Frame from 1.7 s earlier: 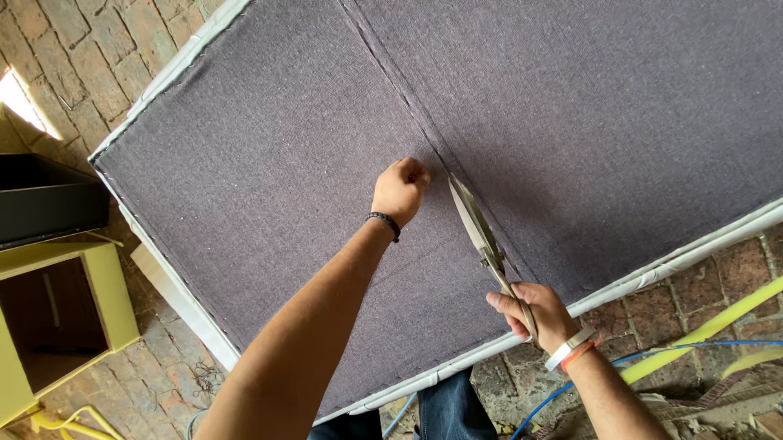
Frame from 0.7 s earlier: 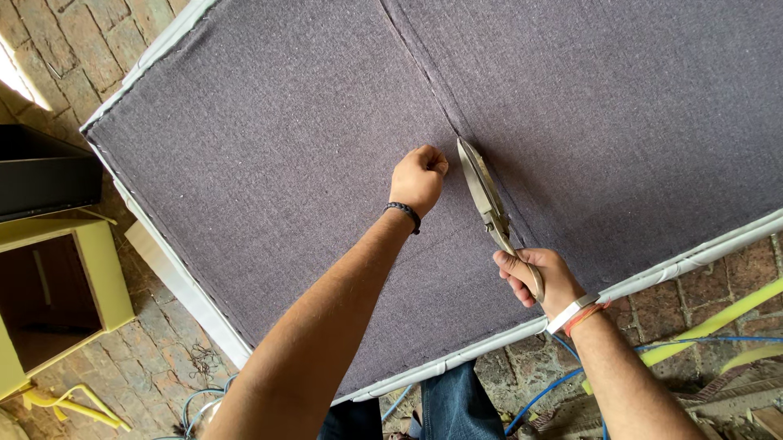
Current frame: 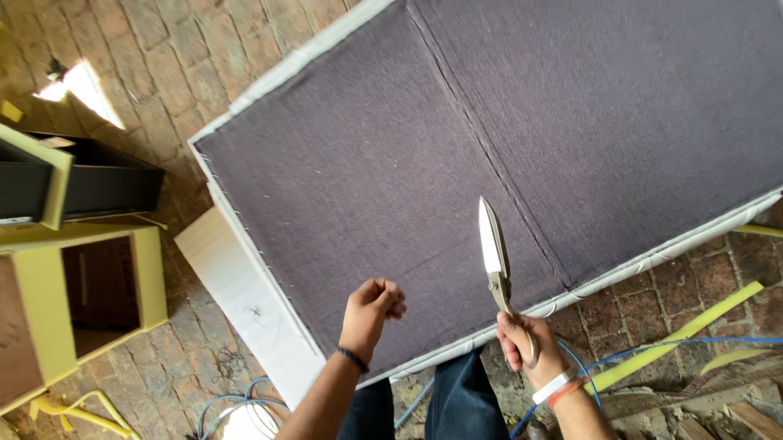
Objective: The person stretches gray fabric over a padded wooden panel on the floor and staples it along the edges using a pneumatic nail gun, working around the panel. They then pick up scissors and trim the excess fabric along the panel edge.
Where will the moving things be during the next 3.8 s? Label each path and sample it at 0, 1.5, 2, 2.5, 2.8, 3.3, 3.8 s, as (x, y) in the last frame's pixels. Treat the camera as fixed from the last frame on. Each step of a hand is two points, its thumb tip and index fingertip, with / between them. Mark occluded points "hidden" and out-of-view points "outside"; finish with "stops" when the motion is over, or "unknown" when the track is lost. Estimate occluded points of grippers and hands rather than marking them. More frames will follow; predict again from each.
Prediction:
large metal scissors: (500, 281) outside outside outside outside outside outside
left hand: (390, 292)/(394, 296) outside outside (10, 341)/(33, 285) (117, 430)/(155, 384) outside outside
right hand: (503, 320)/(504, 345) outside outside outside outside outside outside

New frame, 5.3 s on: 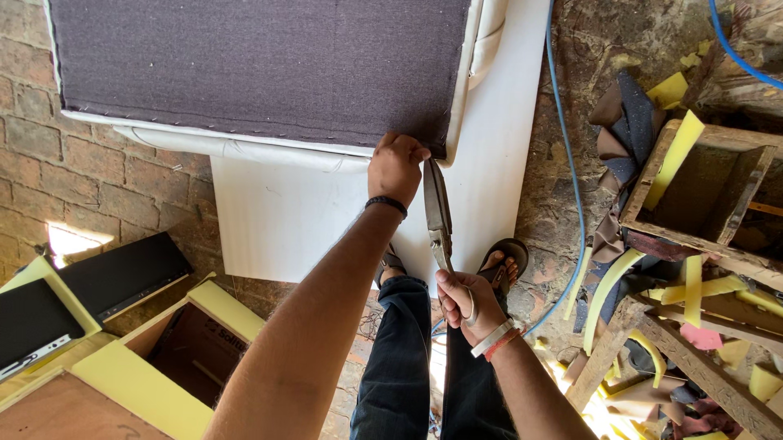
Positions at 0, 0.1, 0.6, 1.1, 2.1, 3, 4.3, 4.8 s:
large metal scissors: (439, 241) (441, 240) (406, 244) outside hidden hidden hidden hidden
left hand: (424, 145)/(418, 148) (421, 145)/(414, 146) (315, 243)/(324, 269) (63, 347)/(78, 345) (536, 414)/(534, 382) outside outside outside
right hand: (440, 273)/(443, 295) (437, 273)/(444, 294) (432, 287)/(456, 315) (293, 296)/(358, 331) outside outside (280, 105)/(318, 99) outside

